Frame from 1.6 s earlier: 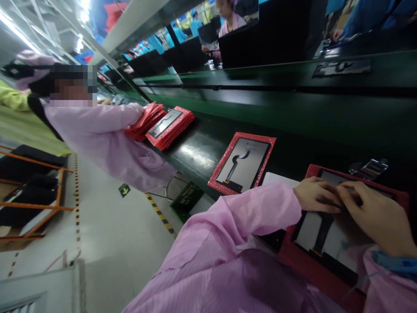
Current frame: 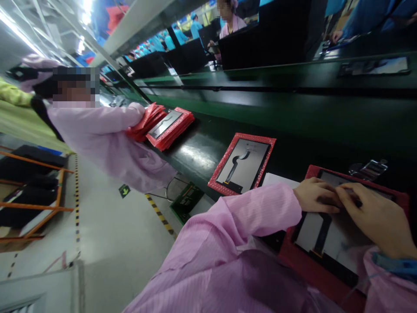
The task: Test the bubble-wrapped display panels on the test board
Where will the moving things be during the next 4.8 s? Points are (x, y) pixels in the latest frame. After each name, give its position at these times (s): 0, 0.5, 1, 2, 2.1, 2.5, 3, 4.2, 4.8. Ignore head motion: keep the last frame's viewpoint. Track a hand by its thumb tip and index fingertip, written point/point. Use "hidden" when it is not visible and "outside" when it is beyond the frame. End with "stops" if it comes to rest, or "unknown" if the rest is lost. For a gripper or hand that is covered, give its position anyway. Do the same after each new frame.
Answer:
right hand: (340, 193)/(341, 190) (340, 198)/(341, 190) (346, 199)/(339, 190) (343, 198)/(340, 189) (346, 201)/(338, 189) (349, 201)/(338, 189) (342, 196)/(340, 190) stops

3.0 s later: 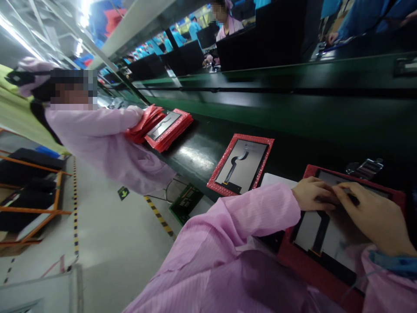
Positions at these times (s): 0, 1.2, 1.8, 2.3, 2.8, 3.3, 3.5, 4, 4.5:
left hand: (332, 210)/(336, 205) (331, 210)/(334, 202) (332, 210)/(334, 203) (332, 209)/(333, 204) (332, 209)/(333, 204) (330, 211)/(328, 206) (331, 210)/(329, 207) (331, 207)/(331, 205) (328, 205)/(326, 205)
right hand: (339, 195)/(337, 189) (339, 191)/(338, 190) (340, 192)/(339, 191) (340, 192)/(338, 190) (337, 191)/(336, 193) (337, 189)/(334, 193) (339, 189)/(336, 193) (341, 188)/(344, 201) (344, 188)/(343, 188)

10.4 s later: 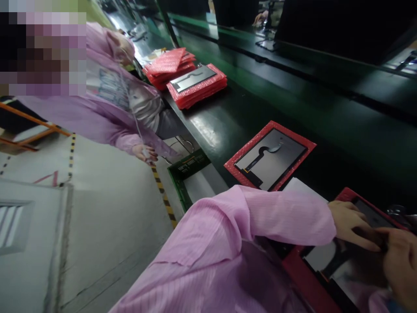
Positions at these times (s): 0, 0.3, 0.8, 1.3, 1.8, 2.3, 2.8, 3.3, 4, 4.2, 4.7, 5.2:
left hand: (381, 254)/(373, 241) (378, 253)/(368, 242) (374, 253)/(366, 241) (370, 249)/(365, 240) (358, 242)/(358, 240) (346, 234)/(355, 233) (347, 236)/(354, 230) (351, 238)/(359, 227) (355, 239)/(360, 227) (359, 241)/(362, 229) (357, 240)/(358, 227) (357, 240)/(359, 227)
right hand: (390, 236)/(378, 234) (392, 235)/(378, 234) (386, 231)/(374, 234) (389, 229)/(373, 234) (394, 231)/(386, 229) (366, 229)/(357, 224) (366, 228)/(359, 223) (366, 228)/(361, 224) (372, 232)/(366, 227) (371, 232)/(365, 227) stops

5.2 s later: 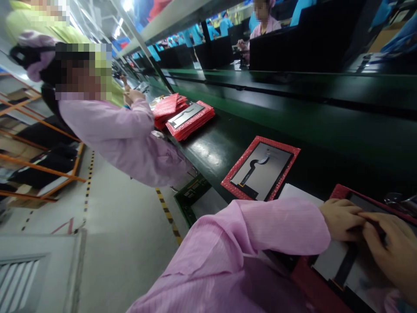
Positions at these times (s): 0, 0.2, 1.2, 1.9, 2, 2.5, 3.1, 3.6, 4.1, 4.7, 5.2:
left hand: (363, 237)/(363, 222) (363, 237)/(362, 221) (361, 236)/(362, 222) (357, 236)/(360, 224) (358, 237)/(359, 224) (358, 238)/(363, 233) (367, 258)/(360, 234) (357, 258)/(365, 234) (364, 254)/(364, 231) (361, 257)/(361, 233) (361, 256)/(366, 232)
right hand: (366, 225)/(364, 220) (365, 224)/(362, 219) (365, 224)/(361, 219) (367, 223)/(361, 220) (367, 223)/(360, 220) (408, 232)/(397, 220) (386, 238)/(382, 232) (364, 246)/(366, 232) (371, 240)/(370, 220) (381, 240)/(362, 222) (370, 236)/(365, 220)

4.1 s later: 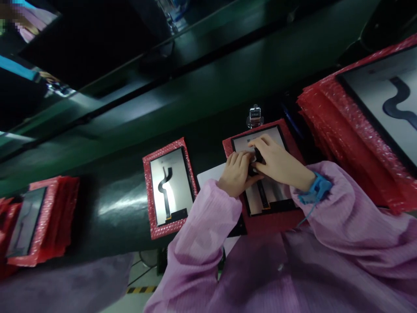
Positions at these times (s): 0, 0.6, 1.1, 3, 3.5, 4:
left hand: (262, 172)/(253, 157) (263, 174)/(256, 158) (264, 172)/(257, 154) (261, 167)/(258, 150) stops

